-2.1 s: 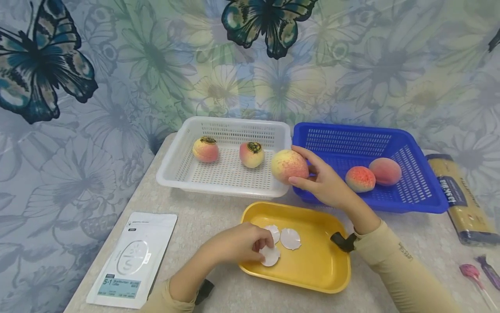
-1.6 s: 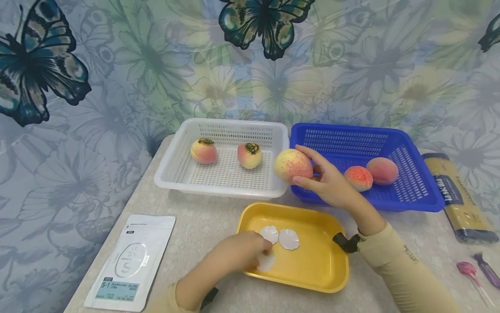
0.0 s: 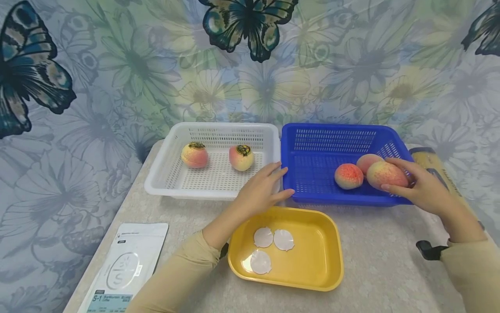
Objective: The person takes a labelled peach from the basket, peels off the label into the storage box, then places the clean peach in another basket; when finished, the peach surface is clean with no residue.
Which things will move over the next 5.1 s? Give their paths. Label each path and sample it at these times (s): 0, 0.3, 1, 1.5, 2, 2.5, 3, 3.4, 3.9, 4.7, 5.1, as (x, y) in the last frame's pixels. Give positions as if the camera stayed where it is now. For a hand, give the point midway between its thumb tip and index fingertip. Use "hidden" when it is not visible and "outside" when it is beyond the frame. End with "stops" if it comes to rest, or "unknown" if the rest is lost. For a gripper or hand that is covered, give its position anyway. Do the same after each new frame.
yellow-pink speckled peach: (387, 177) (382, 181) (368, 185) stops
yellow peach with pink tip: (241, 157) (241, 157) (241, 157) (241, 157) (241, 157) (241, 157) (241, 157) (240, 158) (240, 158) (232, 161) (229, 158)
round black-yellow label with white back: (243, 150) (243, 150) (243, 150) (243, 150) (243, 150) (243, 150) (243, 150) (242, 150) (243, 151) (229, 154) (225, 151)
left hand: (283, 180) (283, 180) (283, 180) (279, 180) (209, 169) (167, 172) (165, 174) unknown
right hand: (378, 174) (373, 177) (361, 183) (363, 175) (327, 158) (258, 156) (234, 153) (235, 150) (234, 159) (224, 161) (222, 156)

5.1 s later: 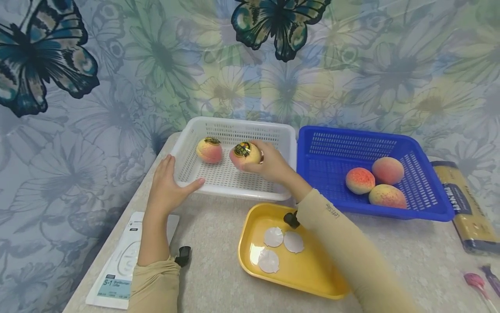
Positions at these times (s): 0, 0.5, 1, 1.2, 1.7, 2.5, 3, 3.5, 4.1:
yellow peach with pink tip: (245, 156) (260, 163) (268, 177) (269, 179) (267, 184) (290, 179) (306, 177) (316, 174) (348, 164)
round black-yellow label with white back: (242, 150) (259, 155) (267, 169) (268, 171) (268, 168) (261, 180) (296, 257) (293, 271) (291, 270)
right hand: (239, 154) (255, 160) (261, 173) (262, 175) (261, 180) (282, 177) (300, 173) (309, 169) (342, 160)

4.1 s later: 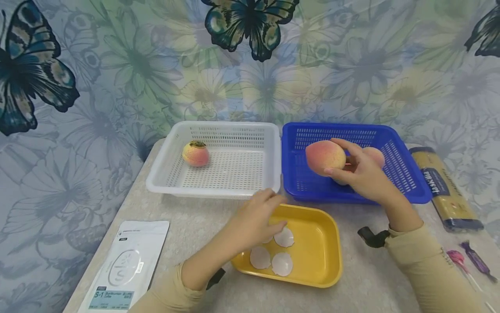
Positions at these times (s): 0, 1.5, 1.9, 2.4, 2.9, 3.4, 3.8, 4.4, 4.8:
yellow-pink creased peach: (195, 154) (195, 154) (195, 154) (195, 154) (196, 153) (199, 157) (202, 156) (226, 160) (246, 176)
round black-yellow label with white back: (198, 144) (198, 144) (198, 144) (198, 144) (197, 144) (201, 150) (205, 147) (231, 151) (257, 166)
left hand: (281, 214) (283, 181) (273, 182) (200, 155) (189, 150) (194, 155) (199, 153) (224, 158) (247, 173)
right hand: (321, 154) (321, 145) (305, 140) (268, 169) (265, 174) (266, 174) unknown

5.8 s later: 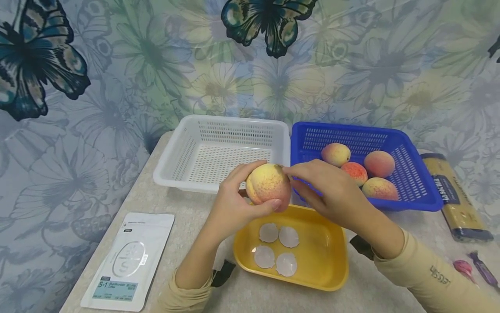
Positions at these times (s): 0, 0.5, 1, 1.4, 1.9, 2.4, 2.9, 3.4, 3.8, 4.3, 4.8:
yellow-pink creased peach: (268, 186) (268, 185) (267, 181) (264, 179) (269, 177) (289, 169) (314, 164) (326, 164) (333, 170) (330, 175) (330, 175)
round black-yellow label with white back: (286, 172) (308, 174) (313, 244) (313, 259) (313, 262) stops
left hand: (268, 182) (266, 181) (263, 178) (259, 174) (264, 172) (286, 165) (311, 158) (325, 161) (331, 166) (327, 166) (328, 165)
right hand: (282, 178) (310, 175) (307, 239) (307, 255) (309, 257) (331, 216) (396, 179) (404, 181) (407, 181) unknown

